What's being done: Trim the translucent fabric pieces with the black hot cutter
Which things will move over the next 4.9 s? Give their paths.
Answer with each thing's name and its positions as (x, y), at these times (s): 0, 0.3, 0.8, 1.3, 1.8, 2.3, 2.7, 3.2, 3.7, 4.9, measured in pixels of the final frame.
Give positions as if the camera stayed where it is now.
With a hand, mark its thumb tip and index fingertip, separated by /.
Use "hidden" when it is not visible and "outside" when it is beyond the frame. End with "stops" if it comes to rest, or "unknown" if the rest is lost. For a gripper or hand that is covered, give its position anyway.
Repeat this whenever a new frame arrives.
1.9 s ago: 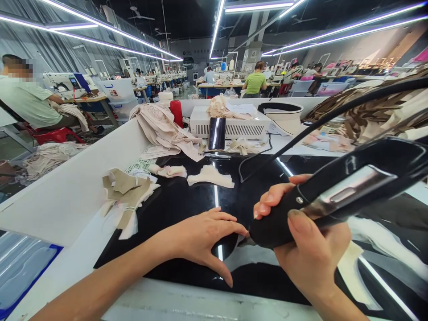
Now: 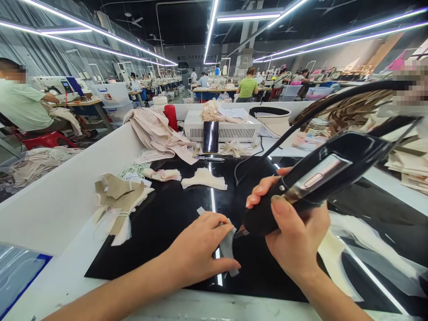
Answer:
black hot cutter: (314, 181) (303, 181) (310, 183) (315, 193) (328, 211) (322, 208) (328, 193) (342, 183) (311, 190) (329, 197)
translucent fabric piece: (225, 239) (225, 241) (225, 240) (224, 239) (224, 240) (230, 232) (235, 230) (241, 232) (242, 237) (236, 242)
left hand: (240, 275)/(237, 235) (239, 283)/(236, 234) (238, 284)/(237, 232) (237, 284)/(236, 232) (236, 283)/(238, 232) (227, 261)/(235, 233) (231, 264)/(238, 249) (239, 275)/(243, 255) (238, 282)/(237, 261) (232, 277)/(242, 256)
right hand: (269, 193)/(281, 176) (263, 195)/(274, 177) (267, 195)/(278, 179) (272, 206)/(279, 185) (288, 232)/(287, 200) (289, 212)/(292, 192) (298, 190)/(307, 178) (300, 186)/(313, 174) (273, 195)/(283, 178) (284, 207)/(290, 186)

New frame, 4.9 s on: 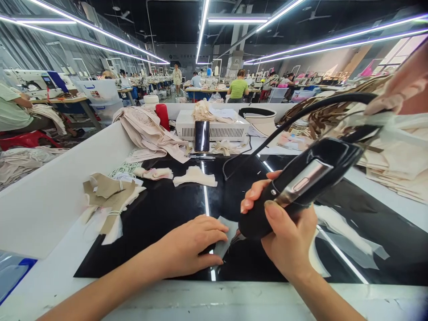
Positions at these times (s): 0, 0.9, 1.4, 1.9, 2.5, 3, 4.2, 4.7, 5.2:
black hot cutter: (298, 187) (296, 198) (287, 205) (312, 186) (302, 190) (308, 187) (319, 183) (319, 186) (305, 188)
translucent fabric piece: (225, 235) (222, 243) (220, 247) (225, 246) (225, 245) (225, 243) stops
left hand: (221, 267)/(230, 248) (224, 274)/(230, 249) (227, 277)/(234, 250) (229, 271)/(235, 241) (230, 270)/(237, 242) (228, 267)/(237, 243) (225, 264)/(234, 245) stops
right hand: (262, 198)/(269, 179) (255, 215)/(261, 191) (251, 222)/(255, 195) (277, 194)/(285, 176) (271, 198)/(281, 181) (276, 190)/(287, 176) (285, 187)/(296, 175) (285, 189)/(296, 175) (271, 192)/(287, 178)

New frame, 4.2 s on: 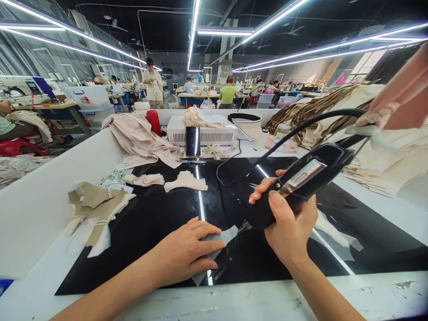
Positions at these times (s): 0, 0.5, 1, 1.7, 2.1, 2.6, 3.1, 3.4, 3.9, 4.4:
black hot cutter: (298, 184) (300, 187) (289, 189) (287, 193) (284, 191) (285, 195) (274, 196) (280, 180) (337, 172) (337, 172)
translucent fabric piece: (215, 245) (215, 245) (216, 245) (215, 245) (214, 247) (214, 247) (213, 249) (213, 248) (212, 248) (206, 222)
left hand: (217, 269)/(226, 248) (215, 267)/(226, 248) (217, 268)/(226, 248) (215, 266)/(227, 247) (208, 239)/(217, 229) (204, 237)/(207, 230) (205, 238)/(207, 231) (205, 237)/(204, 236) (210, 235)/(208, 239) (205, 221)/(201, 207)
right hand: (267, 189)/(277, 177) (266, 190)/(276, 177) (255, 194)/(269, 180) (253, 197)/(265, 182) (251, 196)/(264, 180) (250, 202)/(262, 181) (242, 202)/(254, 185) (252, 195)/(257, 177) (225, 234)/(213, 225) (217, 212)/(216, 220)

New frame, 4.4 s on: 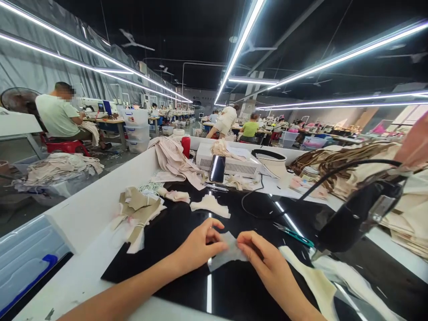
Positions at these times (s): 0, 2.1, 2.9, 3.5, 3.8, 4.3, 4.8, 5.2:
translucent fabric piece: (227, 250) hidden hidden (341, 268) (369, 276) (297, 308) (252, 295) (227, 279)
left hand: (227, 248)/(223, 232) (249, 274)/(253, 274) (293, 312)/(297, 298) (298, 318)/(302, 302) (302, 318)/(303, 304) (285, 261)/(291, 299) (264, 277)/(253, 276) (235, 261)/(225, 262)
right hand: (240, 242)/(238, 250) (328, 316)/(316, 312) (324, 298)/(314, 309) (357, 269)/(340, 274) (418, 288)/(384, 277) outside (282, 297)/(265, 283) (255, 289)/(256, 306)

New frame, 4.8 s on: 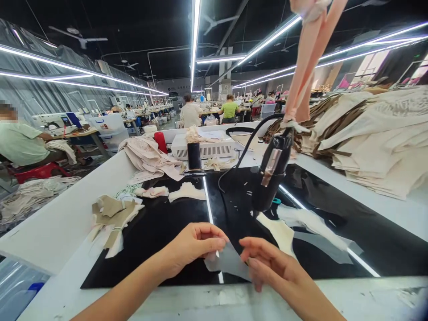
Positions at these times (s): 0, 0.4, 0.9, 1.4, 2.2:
translucent fabric piece: (227, 261) (207, 254) (202, 252) (199, 247) (194, 244)
translucent fabric piece: (322, 245) (322, 245) (322, 245) (322, 245) (302, 234)
left hand: (230, 243)/(226, 246) (208, 237)/(202, 241) (199, 236)/(195, 238) (200, 232)/(198, 237) (191, 218)/(188, 221)
right hand: (247, 255)/(239, 248) (227, 256)/(233, 269) (225, 260)/(226, 269) (227, 249)/(226, 259) (307, 237)/(303, 246)

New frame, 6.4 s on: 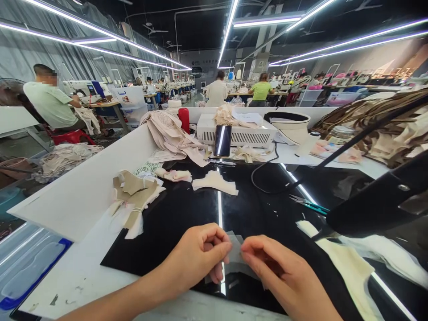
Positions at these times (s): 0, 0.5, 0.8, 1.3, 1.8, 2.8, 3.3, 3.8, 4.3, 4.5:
black hot cutter: (388, 201) (388, 201) (388, 201) (388, 201) (388, 201) (388, 201) (388, 201) (359, 195) (331, 190) (327, 190)
translucent fabric piece: (234, 254) (229, 247) (228, 250) (229, 250) (230, 251) (232, 241) (249, 262) (256, 274) stops
translucent fabric piece: (235, 258) (230, 251) (229, 253) (229, 253) (231, 253) (233, 242) (251, 265) (259, 276) stops
left hand: (234, 244)/(228, 252) (222, 243)/(217, 250) (221, 245)/(217, 252) (224, 240)/(217, 251) (225, 242)/(216, 252) (240, 258)/(237, 251) (246, 271)/(241, 258) (250, 280)/(245, 268) stops
right hand: (241, 250)/(241, 258) (238, 247)/(227, 244) (240, 247)/(231, 245) (243, 246)/(236, 246) (245, 245)/(237, 249) (245, 246)/(237, 253) unknown

